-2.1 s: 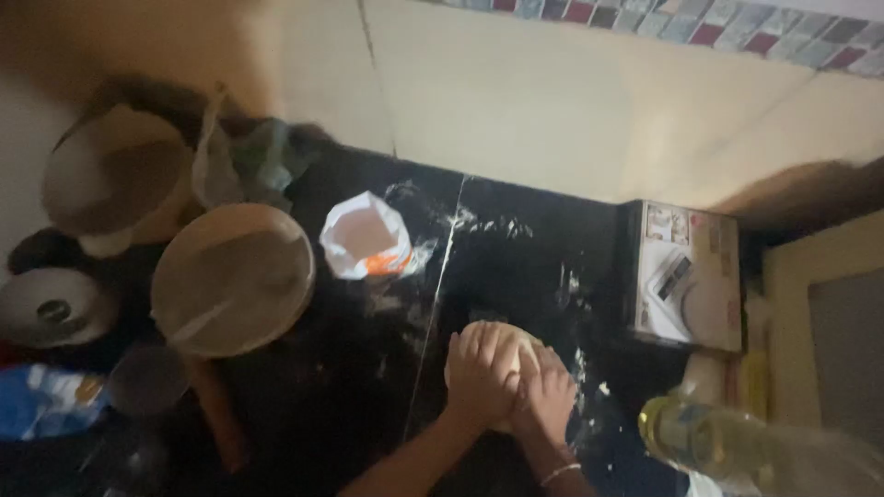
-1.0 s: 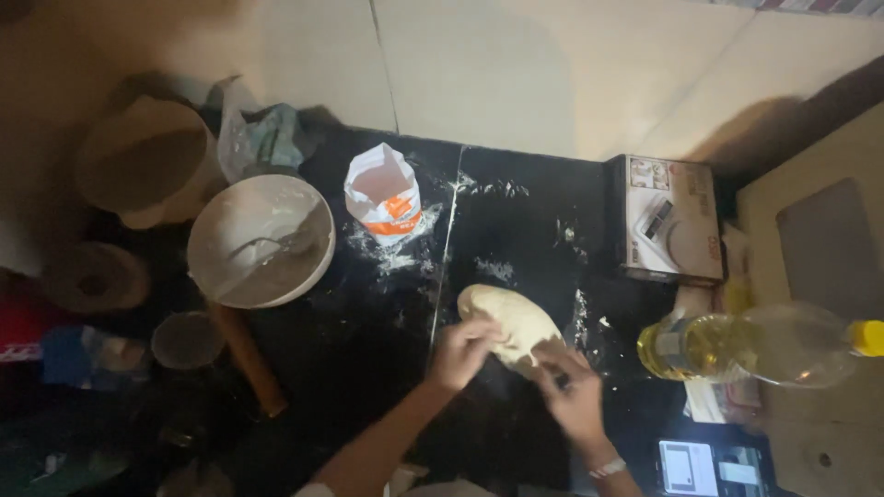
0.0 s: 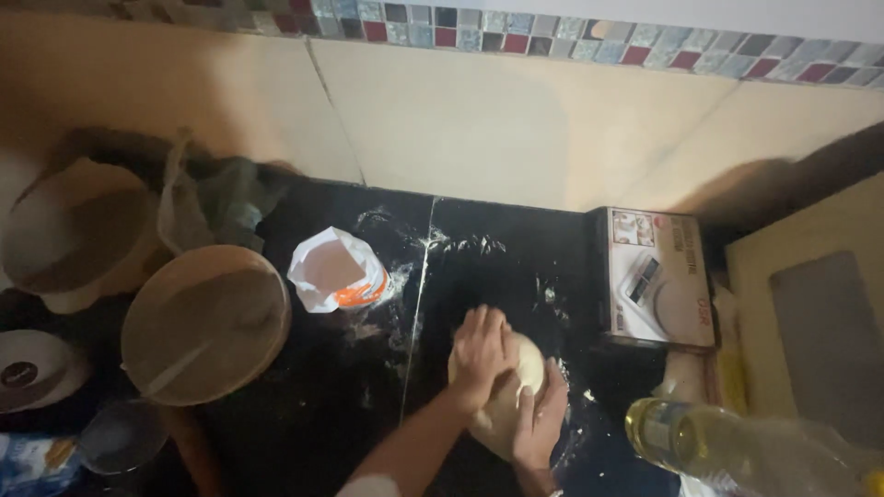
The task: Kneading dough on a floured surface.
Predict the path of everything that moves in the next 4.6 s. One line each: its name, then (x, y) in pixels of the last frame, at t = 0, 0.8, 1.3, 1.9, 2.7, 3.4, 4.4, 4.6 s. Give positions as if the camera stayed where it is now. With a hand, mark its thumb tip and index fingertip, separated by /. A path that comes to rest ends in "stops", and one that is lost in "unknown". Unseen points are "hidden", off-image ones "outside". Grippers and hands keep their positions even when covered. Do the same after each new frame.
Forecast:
pale ball of dough: (504, 391) (475, 465) (477, 433) (494, 337) (470, 417) (454, 364) (500, 405) (473, 408)
left hand: (506, 324)/(501, 327) (492, 490)/(486, 493) (459, 439)/(448, 400) (489, 373)/(453, 355) (456, 451)/(429, 421) (447, 443)/(416, 399) (505, 428)/(465, 389) (487, 427)/(489, 424)
right hand: (527, 391)/(550, 365) (504, 422)/(497, 409) (479, 431)/(489, 400) (483, 253)/(496, 244) (443, 413)/(458, 434) (429, 280)/(440, 280) (529, 351)/(529, 348) (460, 379)/(477, 404)

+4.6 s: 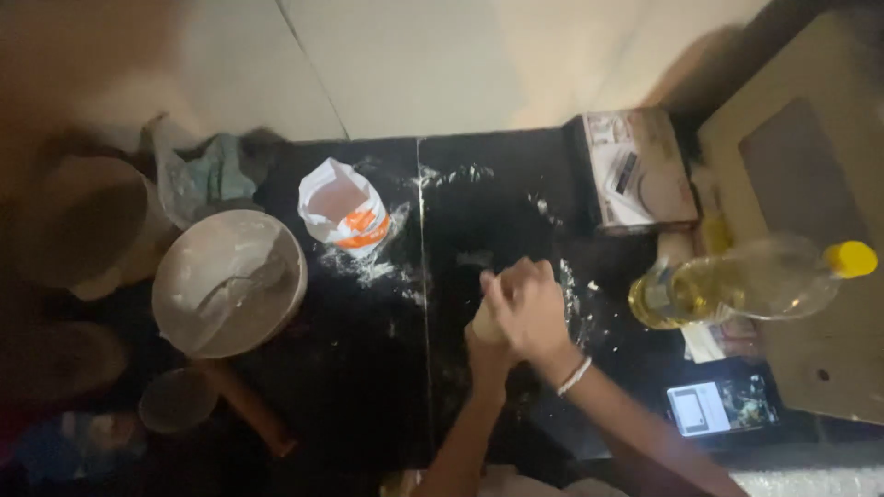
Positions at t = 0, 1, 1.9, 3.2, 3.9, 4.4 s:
pale ball of dough: (500, 312) (502, 283) (488, 293) (489, 309) (491, 329) (517, 331)
left hand: (515, 332)/(516, 331) (518, 373)/(504, 323) (512, 384)/(499, 331) (499, 409)/(490, 351) (476, 391)/(453, 360) (512, 337)/(503, 308)
right hand: (486, 279)/(504, 302) (482, 190)/(497, 191) (457, 233)/(468, 248) (447, 296)/(459, 300) (456, 309)/(471, 304) (513, 334)/(514, 315)

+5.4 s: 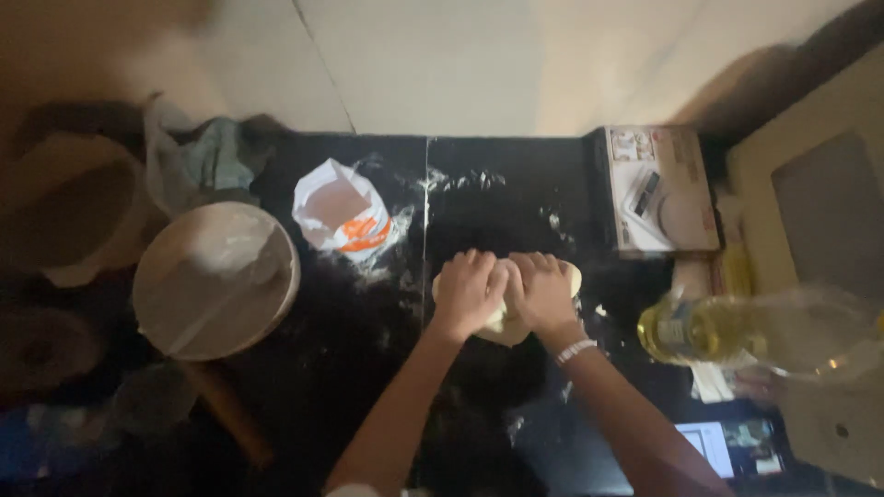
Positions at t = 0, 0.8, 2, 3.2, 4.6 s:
pale ball of dough: (506, 294) (497, 392) (512, 383) (525, 361) (459, 300)
left hand: (502, 275)/(488, 274) (458, 356)/(472, 365) (511, 349)/(492, 367) (419, 407)/(423, 391) (341, 270)/(316, 235)
right hand: (506, 271)/(510, 266) (517, 398)/(525, 399) (519, 371)/(526, 364) (517, 401)/(508, 374) (337, 198)/(354, 205)

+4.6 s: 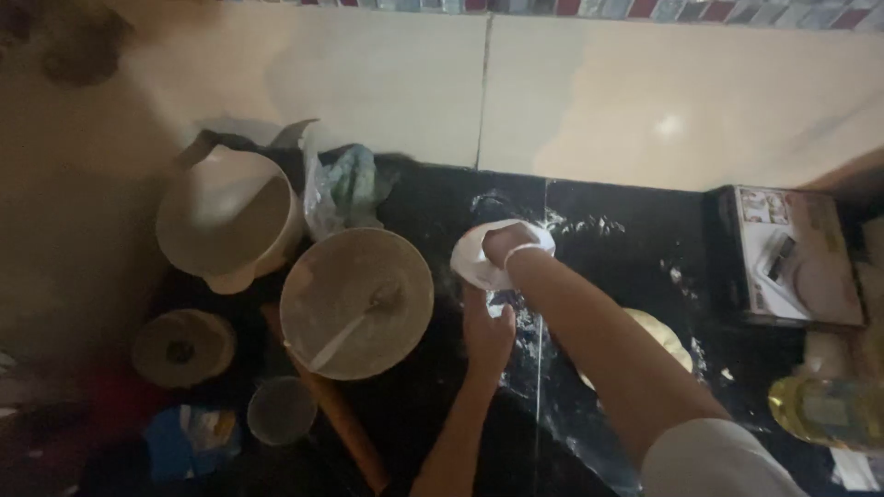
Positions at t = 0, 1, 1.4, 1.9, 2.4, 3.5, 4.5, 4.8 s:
pale ball of dough: (642, 351) (652, 472) (656, 492) (729, 409) (709, 381) (721, 366) (698, 380) (692, 350)
left hand: (509, 308)/(488, 272) outside/(629, 487) outside/(596, 452) (733, 457)/(669, 368) (710, 334)/(673, 325) (700, 287)/(676, 287) (680, 309)/(671, 323) (704, 259)/(684, 253)
right hand: (491, 236)/(501, 243) (669, 354)/(658, 330) (719, 400)/(705, 382) (752, 407)/(750, 376) (705, 385)/(732, 357) (705, 411)/(738, 371) (687, 442)/(700, 400) (695, 431)/(699, 393)

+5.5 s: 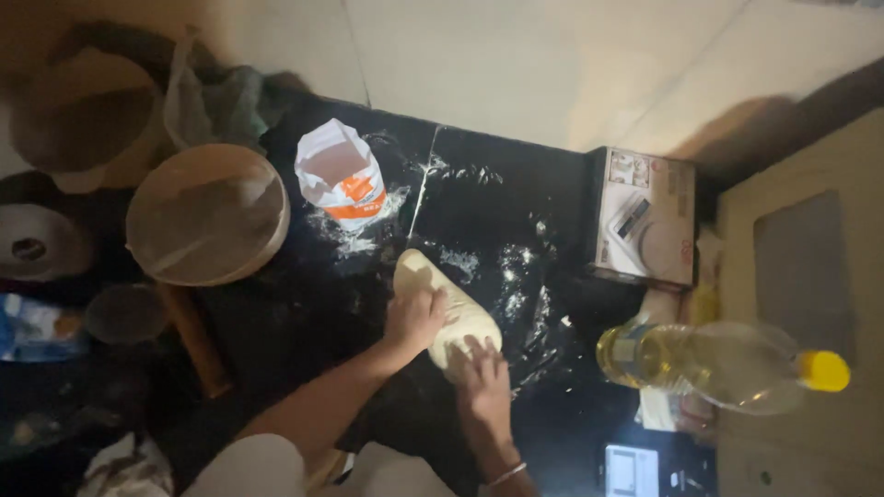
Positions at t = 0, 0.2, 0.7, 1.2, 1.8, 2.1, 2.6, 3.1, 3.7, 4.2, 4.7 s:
pale ball of dough: (447, 315) (465, 308) (473, 280) (464, 324) (480, 288) (471, 285) (463, 338) (474, 287) (447, 335) (474, 318) (458, 310)
left hand: (441, 291)/(430, 311) (461, 259)/(455, 281) (500, 203)/(485, 194) (474, 293)/(467, 302) (477, 183)/(463, 177) (487, 175)/(473, 179) (456, 296)/(457, 312) (488, 191)/(477, 196) (447, 345)/(432, 352) (519, 267)/(517, 260) (470, 236)/(455, 236)
right hand: (458, 375)/(453, 347) (473, 375)/(470, 344) (468, 383)/(476, 331) (467, 402)/(464, 350) (481, 381)/(477, 339) (474, 378)/(471, 333) (465, 394)/(465, 369) (486, 376)/(476, 341) (464, 408)/(451, 374) (451, 414)/(468, 370) (441, 400)/(443, 361)

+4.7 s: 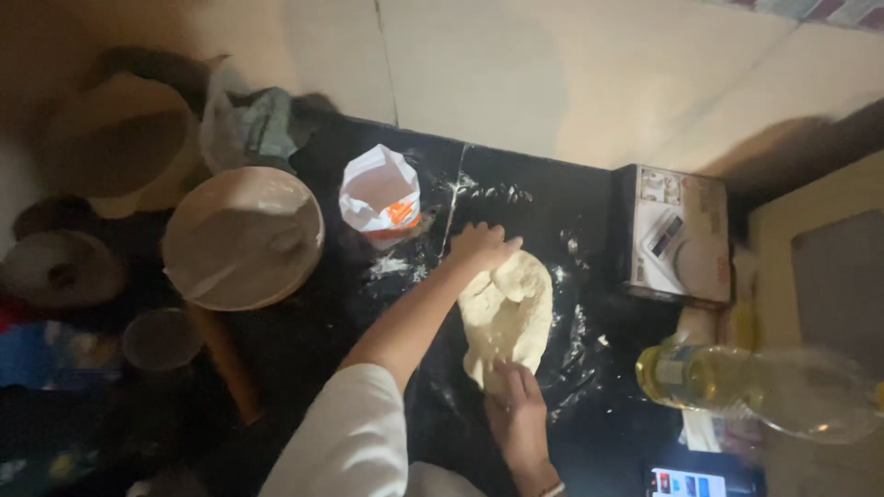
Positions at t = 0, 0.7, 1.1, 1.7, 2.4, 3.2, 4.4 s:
pale ball of dough: (506, 315) (521, 316) (526, 319) (484, 374) (495, 279) (465, 311) (580, 354)
left hand: (516, 242)/(497, 241) (529, 254)/(524, 274) (557, 243)/(541, 247) (457, 380)/(455, 378) (482, 322)/(455, 288) (442, 396)/(448, 389) (610, 378)/(594, 334)
right hand: (491, 405)/(496, 366) (493, 433)/(500, 376) (548, 388)/(527, 379) (489, 425)/(497, 390) (495, 234)/(515, 218) (453, 307)/(460, 324) (613, 428)/(617, 391)

